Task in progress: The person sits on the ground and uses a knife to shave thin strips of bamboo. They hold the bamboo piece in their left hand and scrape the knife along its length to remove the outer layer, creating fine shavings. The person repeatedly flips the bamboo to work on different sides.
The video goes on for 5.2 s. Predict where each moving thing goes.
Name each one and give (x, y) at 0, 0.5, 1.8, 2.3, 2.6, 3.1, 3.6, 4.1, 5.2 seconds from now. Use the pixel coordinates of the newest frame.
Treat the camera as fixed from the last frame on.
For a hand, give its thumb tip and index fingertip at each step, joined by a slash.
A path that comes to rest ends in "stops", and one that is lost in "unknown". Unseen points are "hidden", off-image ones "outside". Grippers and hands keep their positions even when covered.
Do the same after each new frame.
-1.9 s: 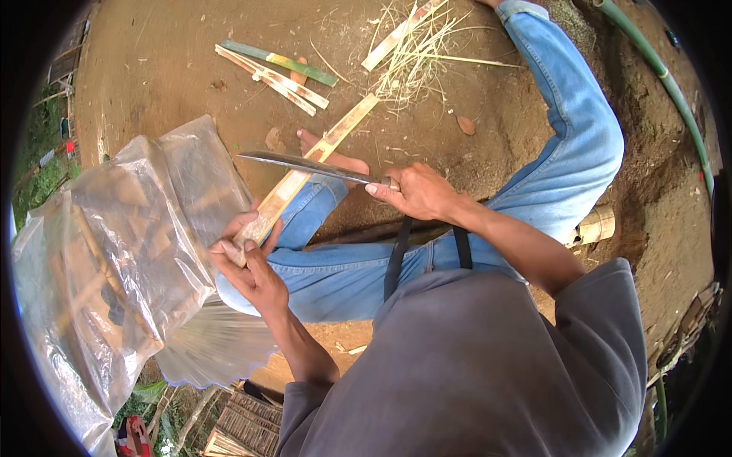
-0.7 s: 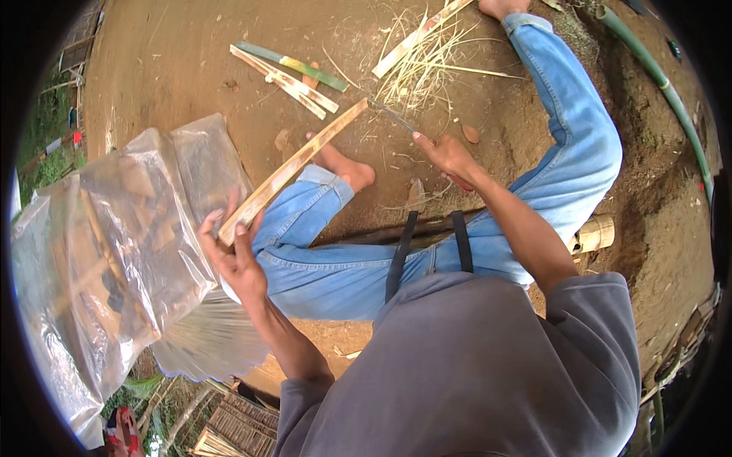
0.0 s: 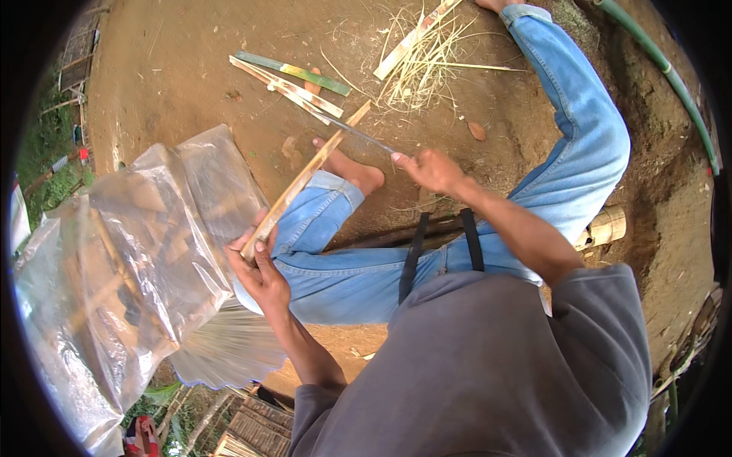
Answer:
long knife with wooden handle: (375, 143) (383, 133) (366, 141) (332, 175) (350, 154) (368, 139) (366, 135) (374, 129) (381, 128)
left hand: (251, 241)/(249, 234) (243, 239)/(241, 233) (244, 241)/(242, 237) (239, 239)/(237, 231) (240, 239)/(237, 232) (238, 240)/(234, 232) (239, 241)/(234, 233) (239, 242)/(235, 236) (239, 246)/(228, 234)
right hand: (388, 167)/(415, 186) (400, 144)/(422, 159) (398, 150)/(426, 172) (362, 191)/(383, 193) (379, 172)/(404, 185) (395, 148)/(424, 167) (382, 163)/(405, 178) (392, 146)/(415, 165) (396, 141)/(422, 160)

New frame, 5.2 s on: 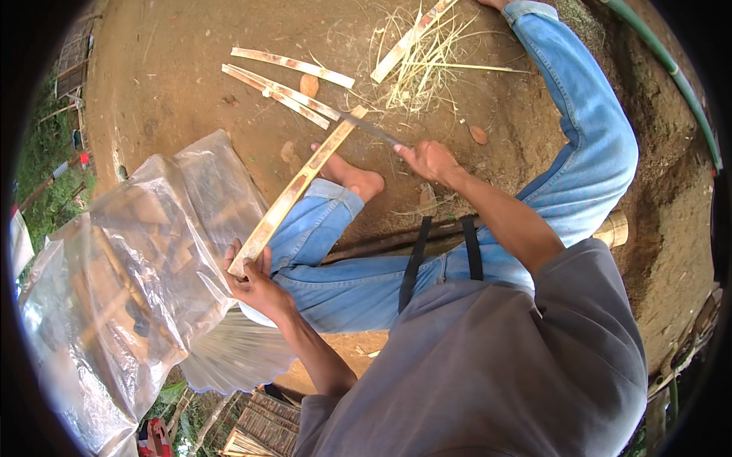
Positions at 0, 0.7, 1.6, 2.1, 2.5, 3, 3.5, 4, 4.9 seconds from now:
long knife with wooden handle: (381, 135) (417, 117) (417, 117) (417, 117) (417, 117) (413, 96) (373, 132) (371, 156) (372, 153)
bamboo strip with green outer skin: (295, 189) (262, 214) (348, 187) (352, 184) (333, 183) (272, 170) (278, 162) (282, 166) (284, 168)
left hand: (241, 259)/(229, 246) (180, 261)/(170, 251) (361, 239)/(371, 220) (356, 226)/(367, 204) (333, 217)/(330, 195) (212, 202)/(207, 193) (204, 206)/(203, 196) (213, 222)/(214, 213) (216, 233)/(217, 224)
right hand: (397, 144)/(423, 163) (385, 153)/(395, 117) (362, 190)/(371, 227) (401, 236)/(440, 270) (600, 147)/(577, 173) (445, 133)/(451, 104) (393, 169)/(405, 156) (408, 177)/(413, 171) (412, 174)/(416, 171)

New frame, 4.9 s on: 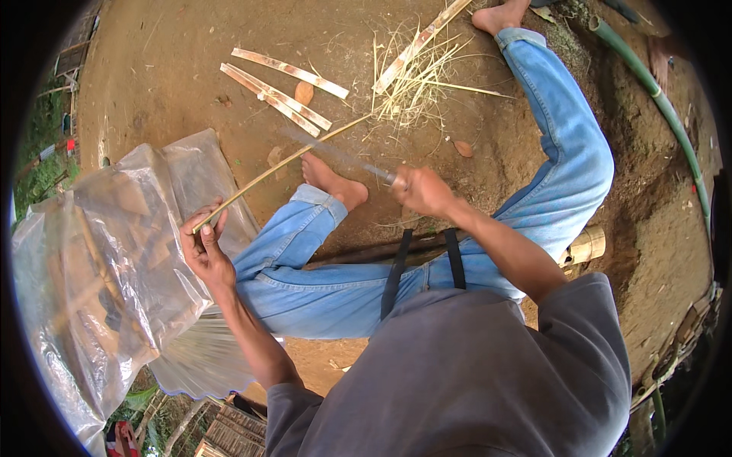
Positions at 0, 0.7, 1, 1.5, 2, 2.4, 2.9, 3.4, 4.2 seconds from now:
long knife with wooden handle: (360, 163) (385, 149) (363, 164) (377, 147) (333, 178) (360, 156) (383, 148) (348, 165) (350, 171)
right hand: (399, 186)/(402, 183) (413, 174)/(418, 173) (395, 183)/(400, 185) (402, 178)/(406, 176) (379, 193)/(380, 191) (393, 189)/(394, 186) (409, 161)/(417, 169) (386, 197)/(387, 189) (389, 200)/(390, 191)

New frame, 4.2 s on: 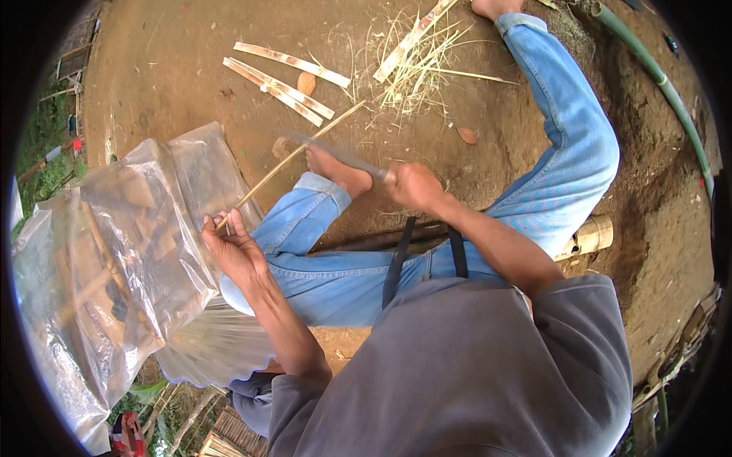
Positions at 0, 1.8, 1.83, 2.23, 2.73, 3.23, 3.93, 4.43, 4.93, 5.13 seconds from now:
long knife with wooden handle: (352, 161) (392, 123) (393, 122) (342, 161) (356, 149) (385, 123) (363, 142) (385, 126) (364, 146) (377, 136)
right hand: (391, 189)/(392, 180) (409, 147)/(417, 150) (412, 143)/(420, 147) (375, 186)/(376, 177) (391, 169)/(395, 166) (405, 153)/(410, 153) (397, 162)/(402, 158) (407, 152)/(411, 148) (399, 163)/(402, 159) (404, 156)/(408, 155)

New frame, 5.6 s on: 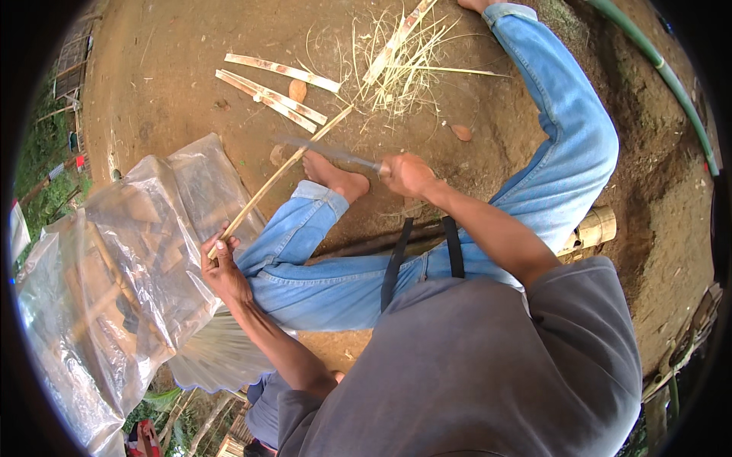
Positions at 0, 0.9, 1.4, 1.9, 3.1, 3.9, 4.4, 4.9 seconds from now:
long knife with wooden handle: (349, 158) (334, 164) (379, 130) (324, 177) (361, 131) (336, 167) (376, 136) (329, 172)
right hand: (387, 172)/(391, 167) (375, 180)/(377, 173) (398, 158)/(401, 154) (369, 186)/(369, 177) (387, 158)/(391, 154) (379, 177)/(383, 173) (405, 159)/(407, 155) (370, 188)/(369, 182)

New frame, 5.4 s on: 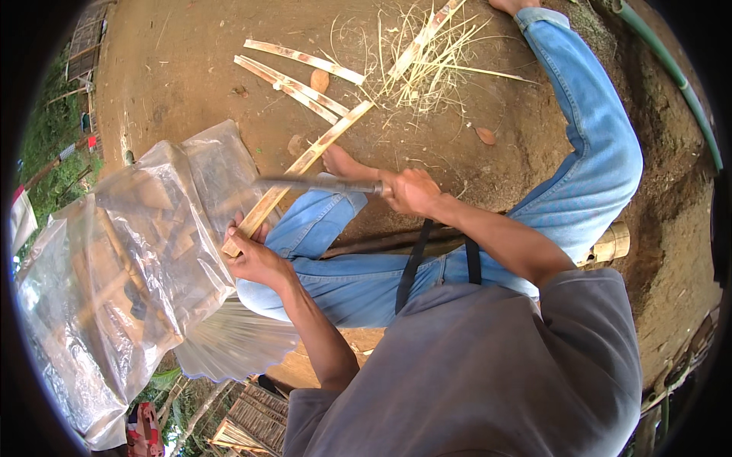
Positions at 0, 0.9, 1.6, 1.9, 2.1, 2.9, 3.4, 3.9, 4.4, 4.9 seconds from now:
long knife with wooden handle: (340, 185) (375, 146) (398, 122) (425, 110) (426, 120) (426, 120) (426, 120) (426, 120) (422, 110) (426, 103)
bamboo strip with green outer skin: (295, 173) (304, 176) (284, 187) (261, 207) (244, 213) (394, 148) (382, 160) (349, 162) (315, 172) (262, 150)
left hand: (230, 230)/(235, 226) (243, 238)/(246, 231) (228, 240)/(232, 229) (187, 266)/(191, 252) (154, 233)/(163, 215) (413, 200)/(424, 191) (401, 204)/(411, 197) (362, 218)/(368, 195) (311, 230)/(317, 215) (209, 176)/(211, 163)
right hand: (394, 189)/(391, 179) (407, 167)/(409, 162) (425, 140)/(432, 139) (431, 140)/(444, 114) (388, 173)/(393, 136) (416, 184)/(425, 199) (406, 191)/(413, 207) (421, 176)/(424, 190) (436, 124)/(443, 126) (439, 126)/(452, 115)

